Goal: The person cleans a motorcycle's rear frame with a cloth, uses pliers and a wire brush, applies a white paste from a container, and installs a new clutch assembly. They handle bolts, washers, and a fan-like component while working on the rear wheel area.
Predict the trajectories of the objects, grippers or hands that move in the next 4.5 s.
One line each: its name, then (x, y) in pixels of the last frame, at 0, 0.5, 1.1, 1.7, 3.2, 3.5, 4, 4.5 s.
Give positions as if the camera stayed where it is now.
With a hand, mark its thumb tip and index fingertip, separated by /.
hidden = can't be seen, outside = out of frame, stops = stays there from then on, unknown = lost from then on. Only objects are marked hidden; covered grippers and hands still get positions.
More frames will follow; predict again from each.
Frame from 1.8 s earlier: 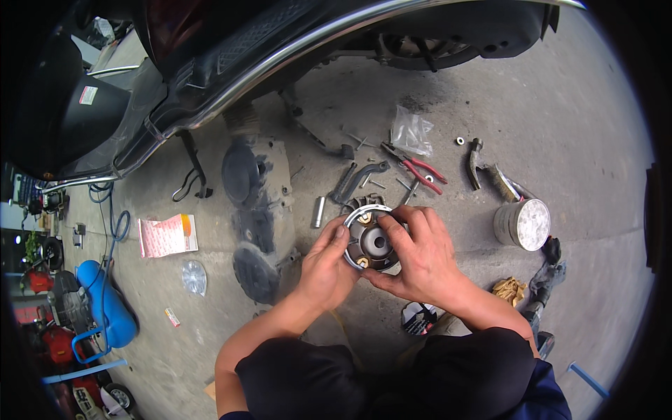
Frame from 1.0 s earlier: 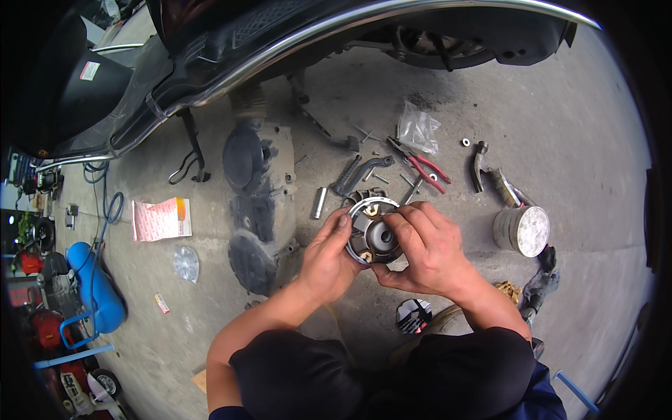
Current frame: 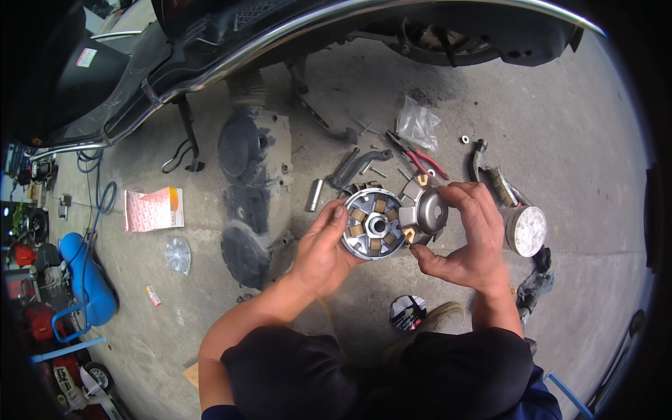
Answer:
silver variator pulley with roller housing: (373, 224) (373, 224) (374, 225) (375, 224) (391, 232) (392, 229) (375, 227) (365, 239)
metal ramp plate with tan guides: (425, 211) (381, 230) (379, 230) (375, 228) (390, 227) (392, 224) hidden hidden
left hand: (339, 206)/(358, 198) (342, 208)/(363, 199) (344, 209)/(365, 198) (340, 210)/(360, 199) (379, 224)/(375, 210) (383, 228)/(381, 204) (354, 218)/(365, 213) (331, 209)/(360, 222)
right hand: (424, 242)/(445, 191) (390, 255)/(399, 210) (385, 255)/(393, 209) (387, 240)/(394, 200) (394, 239)/(397, 197) (396, 233)/(398, 199) (382, 234)/(390, 216) (379, 246)/(371, 221)

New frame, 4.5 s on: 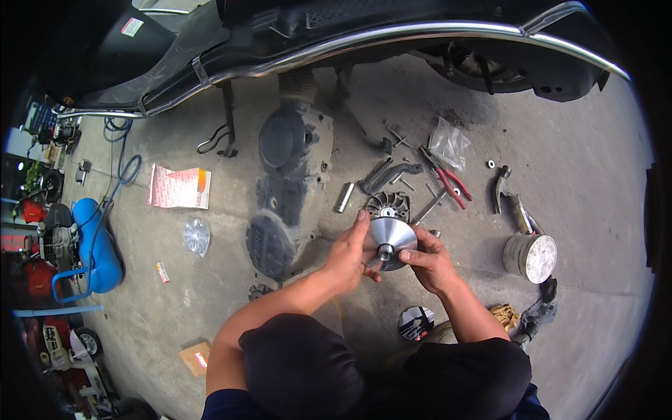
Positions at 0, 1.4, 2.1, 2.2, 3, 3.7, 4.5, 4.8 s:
silver variator pulley with roller housing: (390, 245) (401, 257) (409, 272) (409, 272) (415, 329) (411, 318) stops
shiny finned drive face disc: (196, 235) (201, 237) (183, 223) (199, 220) (378, 300) hidden hidden hidden
clear plastic wrapper bag: (196, 236) (200, 238) (179, 221) (193, 215) (383, 295) (393, 280) hidden hidden
left hand: (362, 211)/(385, 229) (199, 233)/(184, 232) (167, 218)/(169, 216) (175, 212)/(177, 207) (411, 289)/(406, 281) (399, 272)/(400, 265) (402, 279)/(400, 272) (404, 285)/(404, 278)
right hand: (403, 253)/(397, 229) (412, 237)/(402, 238) (426, 235)/(418, 251) (425, 233)/(416, 251) (412, 290)/(401, 292) (413, 278)/(405, 281) (411, 281)/(401, 278) (406, 283)/(396, 281)

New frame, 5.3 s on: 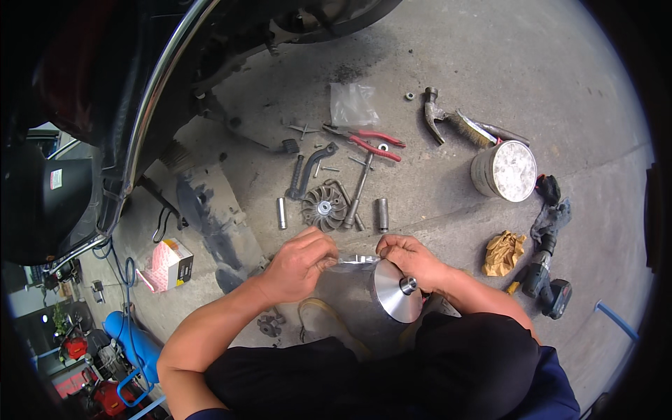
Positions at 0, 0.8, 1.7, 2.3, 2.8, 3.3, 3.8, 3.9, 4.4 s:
silver variator pulley with roller housing: (398, 290) (413, 278) (384, 311) (402, 294) (409, 295) (407, 304) (411, 302) (415, 294) (424, 285)
shiny finned drive face disc: (352, 275) (294, 252) (332, 275) (335, 252) (341, 243) (328, 261) (331, 258) (336, 248) (373, 224)
clear plastic wrapper bag: (352, 271) (321, 254) (330, 277) (332, 258) (339, 255) (333, 263) (338, 262) (333, 254) (305, 270)
left hand: (332, 263)/(330, 258) (272, 214)/(271, 216) (339, 240)/(334, 232) (312, 228)/(318, 221) (301, 213)/(311, 210) (307, 207)/(312, 219) (306, 203)/(313, 210) (285, 195)/(293, 204) (298, 237)/(286, 241)
right hand: (382, 253)/(379, 259) (396, 238)/(387, 235) (353, 279)/(347, 270) (370, 255)/(354, 250) (375, 256)/(353, 251) (367, 265)/(346, 260) (368, 264)/(345, 260) (373, 258)/(349, 254) (398, 244)/(378, 233)

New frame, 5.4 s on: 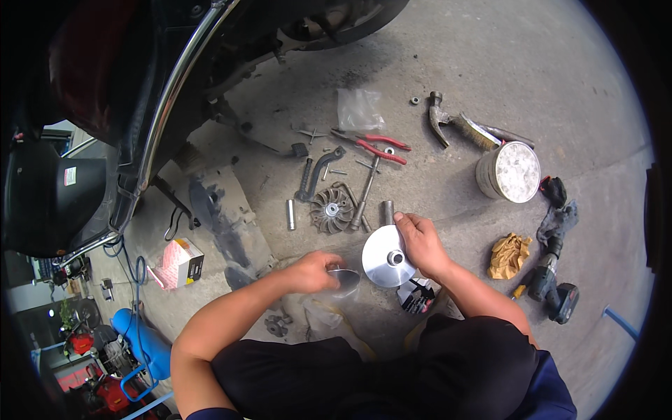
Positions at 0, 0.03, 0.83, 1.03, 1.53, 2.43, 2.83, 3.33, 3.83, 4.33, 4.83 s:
silver variator pulley with roller housing: (390, 256) (390, 255) (375, 224) (361, 210) (256, 137) (220, 112) (220, 93) (210, 96) (208, 91) (205, 86) hidden
shiny finned drive face disc: (340, 281) (340, 283) (341, 268) (340, 261) (332, 263) stops
left hand: (337, 285)/(341, 267) (338, 286)/(342, 268) (335, 271)/(334, 255) (344, 260)/(342, 242) (249, 144)/(281, 157) (218, 125)/(233, 117) (205, 107)/(218, 102) (200, 110)/(214, 108) (201, 102)/(215, 100) (200, 92)/(215, 90) (200, 90)/(212, 80)
right hand: (395, 216)/(391, 233) (396, 214)/(391, 230) (400, 192)/(392, 206) (385, 176)/(379, 190) (255, 116)/(279, 111) (234, 119)/(236, 102) (217, 96)/(224, 76) (217, 95)/(224, 80) (214, 92)/(228, 66) (215, 86)/(228, 60) (212, 84)/(235, 60)

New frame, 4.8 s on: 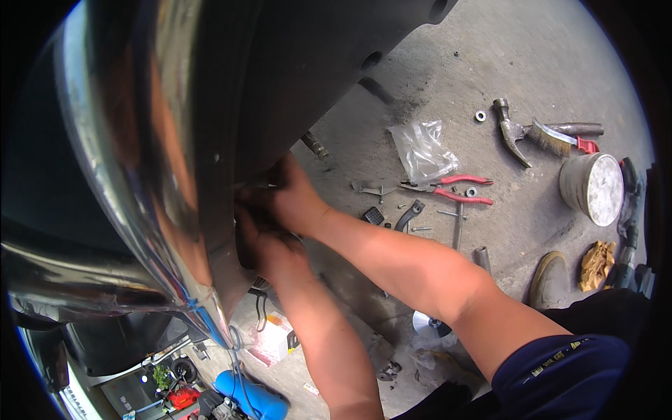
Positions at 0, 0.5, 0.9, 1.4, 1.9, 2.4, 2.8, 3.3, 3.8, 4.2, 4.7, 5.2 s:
left hand: (232, 206)/(240, 182) (233, 200)/(236, 187) (232, 198)/(238, 183) (230, 201)/(242, 185) (228, 196)/(244, 191) (229, 197)/(238, 188) (229, 192)/(239, 185) (223, 186)/(238, 183) (222, 183)/(241, 183) (223, 183)/(237, 179) (223, 182)/(238, 176) (223, 195)/(239, 186)
right hand: (243, 195)/(255, 148) (251, 188)/(261, 129) (256, 187)/(263, 133) (252, 185)/(262, 135) (258, 176)/(268, 137) (256, 185)/(252, 165) (254, 180)/(250, 177) (253, 168)/(248, 167) (255, 166)/(249, 165) (254, 167)/(250, 165) (282, 164)/(282, 150) (305, 174)/(308, 168)

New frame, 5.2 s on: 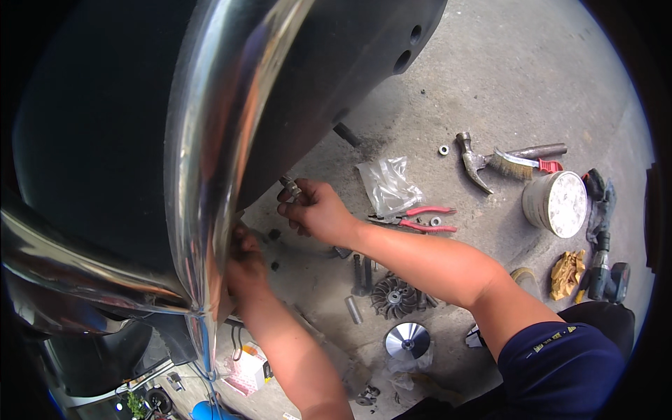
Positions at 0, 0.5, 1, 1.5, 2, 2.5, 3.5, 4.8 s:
shiny finned drive face disc: (406, 341) (406, 341) (406, 341) (395, 336) (371, 336) (341, 290) (286, 269) (253, 257)
red-handled pliers: (415, 218) (415, 218) (415, 218) (415, 218) (415, 218) (415, 218) (415, 218) (443, 145)
small clear plastic bag: (390, 186) (390, 186) (390, 186) (390, 186) (390, 186) (390, 186) (390, 186) (427, 109)
left hand: (203, 226)/(217, 218) (201, 222)/(215, 215) (239, 239)/(251, 239) (281, 269)/(276, 257) (295, 280)/(292, 270) (336, 296)/(315, 262) (278, 267)/(255, 249) (242, 261)/(230, 250)
right hand: (280, 208)/(282, 203) (290, 217)/(294, 215) (334, 243)/(343, 243) (418, 346)/(381, 347) (389, 355)/(359, 309) (340, 265)/(326, 282) (393, 203)/(401, 199) (446, 154)/(459, 142)

